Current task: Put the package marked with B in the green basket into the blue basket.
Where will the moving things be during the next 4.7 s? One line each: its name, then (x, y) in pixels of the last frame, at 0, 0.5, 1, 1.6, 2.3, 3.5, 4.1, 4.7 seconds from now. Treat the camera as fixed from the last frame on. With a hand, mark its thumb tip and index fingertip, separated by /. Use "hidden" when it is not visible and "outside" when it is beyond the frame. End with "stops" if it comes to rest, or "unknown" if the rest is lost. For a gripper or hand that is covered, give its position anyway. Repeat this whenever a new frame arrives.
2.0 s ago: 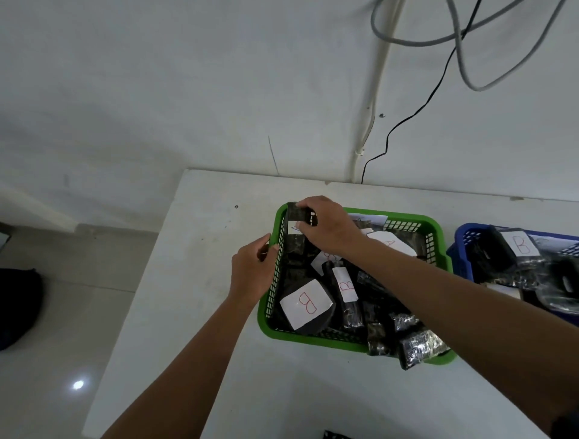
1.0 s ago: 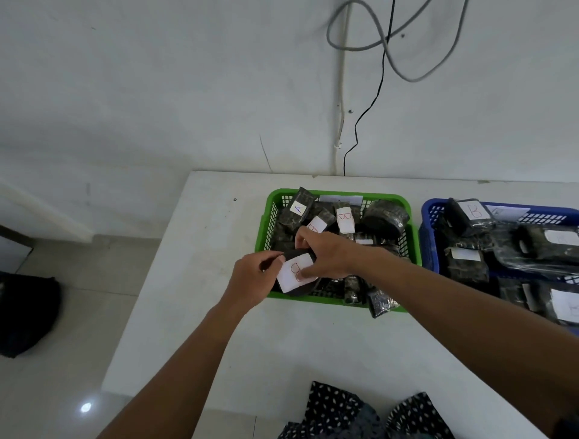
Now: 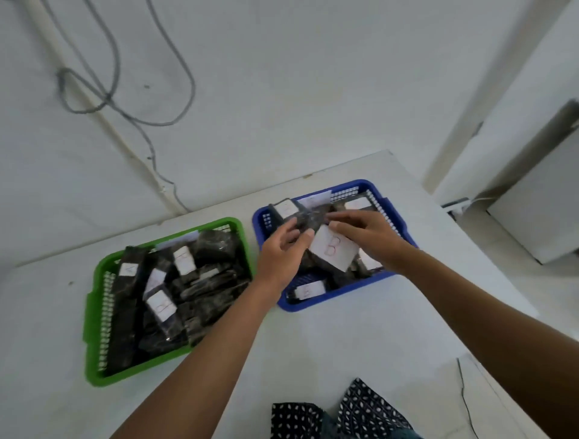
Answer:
round black package with B label: (331, 246) (358, 224) (368, 197) stops
shiny wrapped package with B label: (238, 322) (238, 322) (238, 322) (238, 322) (238, 322) (224, 288) (217, 283) (315, 244)
left hand: (312, 230)/(301, 221) (344, 224)/(343, 222) (353, 192)/(353, 198) (342, 200)/(333, 190) (186, 306)/(173, 289) (206, 302)/(202, 285) (198, 290)/(194, 285) (279, 266)/(263, 252)
right hand: (332, 224)/(327, 216) (407, 212)/(406, 211) (399, 212)/(391, 237) (388, 206)/(394, 194) (227, 285)/(223, 263) (225, 272)/(229, 281) (228, 263)/(229, 255) (313, 234)/(314, 221)

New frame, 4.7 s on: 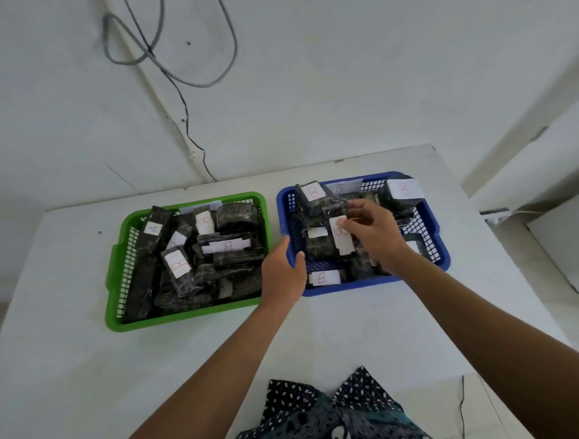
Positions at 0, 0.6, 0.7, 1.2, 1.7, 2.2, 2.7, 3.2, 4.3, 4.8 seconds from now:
shiny wrapped package with B label: (340, 233) (328, 265) (328, 266) (326, 263) hidden hidden hidden hidden hidden hidden
flat black package with B label: (226, 244) (226, 244) (226, 244) (226, 244) (226, 244) (226, 244) (207, 251) (226, 206) (334, 270) (328, 273)
left hand: (300, 249)/(285, 232) (292, 258)/(279, 237) (293, 258)/(279, 237) (294, 254)/(286, 254) (246, 243)/(238, 227) (206, 249)/(196, 230) (189, 252)/(188, 241) (196, 217)/(200, 212) (291, 262)/(276, 237) (293, 261)/(278, 237)
right hand: (340, 221)/(343, 208) (326, 272)/(311, 267) (331, 272)/(314, 266) (332, 271)/(321, 267) (287, 244)/(285, 223) (223, 238)/(216, 223) (208, 247)/(193, 230) (233, 195)/(242, 185) (346, 262)/(346, 252) (341, 264)/(337, 250)

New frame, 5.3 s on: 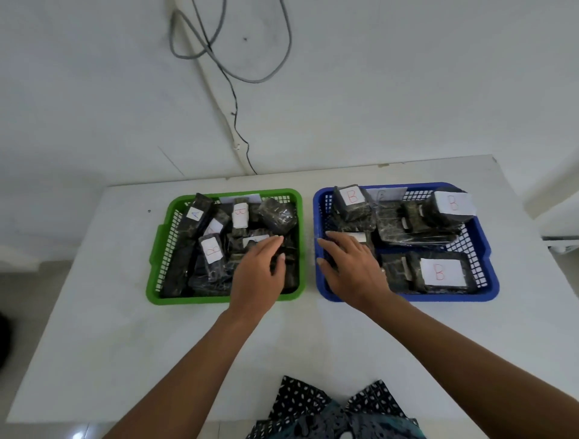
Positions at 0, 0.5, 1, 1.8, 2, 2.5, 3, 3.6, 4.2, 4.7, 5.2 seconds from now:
black package with long B label: (282, 253) (261, 249) (255, 241) (385, 257) (415, 254) (449, 274) stops
package with yellow B label: (249, 263) (249, 263) (249, 263) (249, 263) (249, 263) (249, 263) (249, 263) (249, 263) (248, 263) (265, 245) (316, 259)
left hand: (281, 254)/(280, 236) (235, 275)/(238, 258) (227, 233)/(221, 221) (385, 261)/(378, 247) (421, 264)/(397, 225) (430, 262)/(422, 260) (427, 259)/(415, 247) (275, 266)/(268, 244) (235, 275)/(236, 258) (247, 243)/(247, 236) (306, 253)/(304, 238)
right hand: (322, 263)/(321, 242) (284, 269)/(259, 239) (285, 239)/(265, 230) (445, 242)/(442, 239) (491, 261)/(501, 253) (488, 259)/(467, 264) (489, 257)/(473, 258) (331, 246)/(336, 227) (264, 268)/(259, 252) (282, 231)/(280, 231) (324, 227)/(322, 220)

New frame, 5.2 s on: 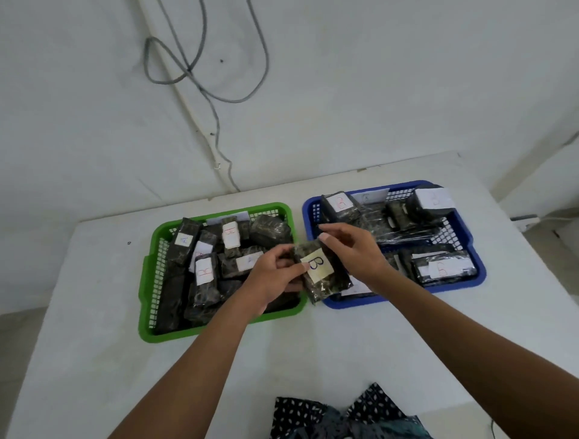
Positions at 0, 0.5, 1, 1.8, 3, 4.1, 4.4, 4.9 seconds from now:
package with yellow B label: (320, 269) (411, 252) (417, 246) (392, 243) stops
boxy black package with A label: (279, 292) (279, 292) (279, 292) (279, 292) (279, 292) (269, 275) (263, 261) (267, 285)
left hand: (309, 264)/(304, 249) (410, 256)/(396, 254) (412, 250)/(390, 234) (390, 246)/(367, 228) (230, 309)/(218, 288) (260, 276)/(250, 259) (248, 262)/(239, 254) (218, 293)/(208, 273)
right hand: (323, 236)/(320, 230) (479, 250)/(485, 240) (476, 248)/(459, 253) (471, 233)/(457, 237) (269, 295)/(260, 271) (272, 241)/(266, 268) (270, 252)/(270, 243) (270, 273)/(275, 267)

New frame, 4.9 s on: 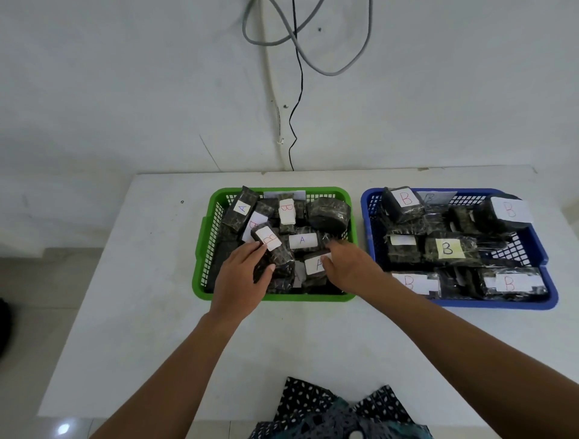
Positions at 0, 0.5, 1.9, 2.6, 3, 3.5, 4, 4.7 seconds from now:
narrow black package with B label: (272, 245) (268, 243) (423, 271) (415, 268) hidden hidden hidden hidden
wide black package with A label: (276, 282) (276, 282) (276, 282) (276, 282) (276, 282) (258, 273) (259, 255) (274, 271)
left hand: (270, 266)/(262, 245) (253, 273)/(250, 256) (377, 262)/(365, 247) (374, 262)/(366, 245) (289, 263)/(283, 249) (244, 282)/(241, 255) (243, 239)/(245, 236) (201, 244)/(195, 231)
right hand: (323, 256)/(327, 251) (267, 251)/(283, 237) (419, 279)/(406, 264) (419, 275)/(412, 261) (332, 257)/(328, 242) (267, 277)/(261, 253) (272, 228)/(269, 228) (278, 250)/(280, 254)

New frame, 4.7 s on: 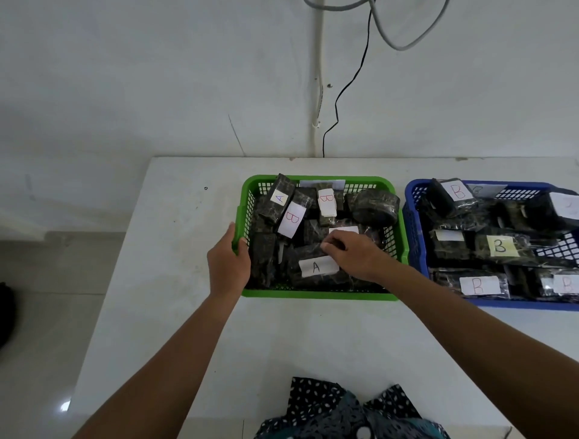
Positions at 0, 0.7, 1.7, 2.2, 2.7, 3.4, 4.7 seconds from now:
long black package with red A label: (263, 260) (259, 261) (266, 237) (266, 253) (263, 261) stops
slim black package with B label: (293, 217) (293, 217) (293, 217) (293, 217) (291, 220) (328, 212) (447, 257)
left hand: (239, 236)/(230, 222) (239, 235)/(237, 221) (268, 257)/(256, 234) (236, 224)/(231, 212) (238, 218)/(247, 221) (308, 209)/(305, 197) (427, 248)/(414, 227)
right hand: (323, 244)/(323, 249) (269, 267)/(266, 243) (276, 205)/(277, 217) (261, 231)/(267, 221) (293, 209)/(297, 200) (332, 198)/(335, 180) (457, 256)/(441, 241)

